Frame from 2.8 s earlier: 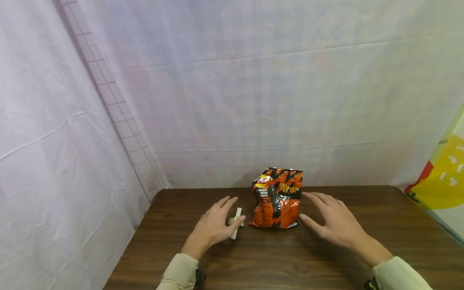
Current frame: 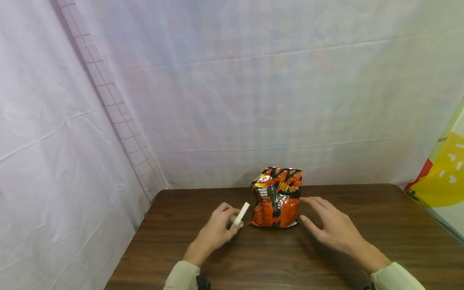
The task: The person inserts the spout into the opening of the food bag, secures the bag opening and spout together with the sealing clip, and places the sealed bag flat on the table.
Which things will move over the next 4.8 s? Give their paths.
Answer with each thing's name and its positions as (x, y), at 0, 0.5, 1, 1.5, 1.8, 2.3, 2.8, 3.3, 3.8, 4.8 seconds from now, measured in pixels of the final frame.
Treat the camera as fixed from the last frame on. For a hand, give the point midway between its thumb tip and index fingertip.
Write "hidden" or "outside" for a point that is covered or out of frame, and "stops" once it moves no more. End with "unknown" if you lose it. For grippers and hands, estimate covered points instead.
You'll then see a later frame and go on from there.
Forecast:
white hinged sealing clip: (239, 219) (247, 224) (256, 227) (262, 230) (265, 232) stops
small cream capped spout: (234, 219) (240, 222) (249, 224) (256, 227) (260, 229) stops
left hand: (247, 217) (253, 223) (262, 226) (269, 229) (271, 231) (273, 230) stops
right hand: (305, 206) (303, 207) (298, 209) (291, 215) (288, 219) (287, 226) stops

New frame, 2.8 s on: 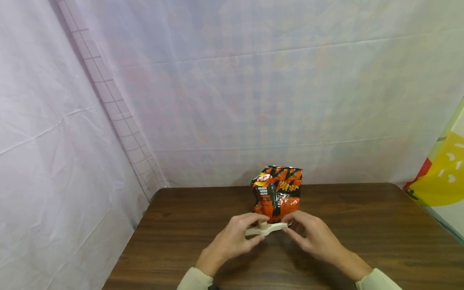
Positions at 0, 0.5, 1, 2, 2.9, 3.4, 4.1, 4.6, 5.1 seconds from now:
white hinged sealing clip: (266, 230) (267, 232) (268, 232) (268, 232) (262, 236) (260, 237) (265, 245) stops
right hand: (288, 225) (287, 227) (287, 228) (286, 228) (289, 242) (287, 245) (280, 249) stops

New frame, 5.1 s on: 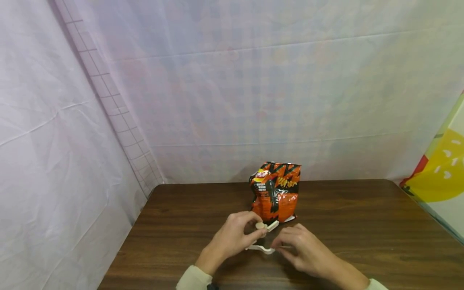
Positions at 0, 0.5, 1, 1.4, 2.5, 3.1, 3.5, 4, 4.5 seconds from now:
small cream capped spout: (260, 226) (261, 225) (259, 223) (258, 222) (255, 219) (253, 216) (252, 212) (251, 211) (248, 208)
left hand: (270, 227) (270, 225) (269, 222) (267, 221) (263, 217) (261, 212) (259, 209) (258, 208) (257, 204)
right hand: (280, 247) (281, 252) (281, 256) (281, 256) (276, 257) (278, 238) (279, 227) (281, 219) (283, 212)

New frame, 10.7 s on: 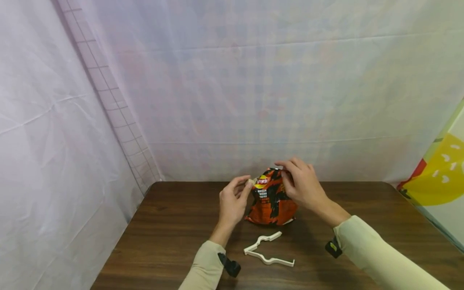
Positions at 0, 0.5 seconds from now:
right hand: (283, 168) (267, 171)

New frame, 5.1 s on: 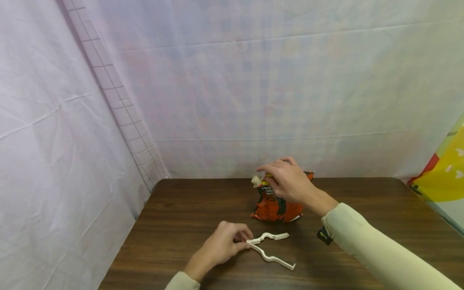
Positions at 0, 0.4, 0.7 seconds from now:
white hinged sealing clip: (267, 246) (263, 240) (256, 226)
left hand: (257, 240) (252, 233) (245, 223)

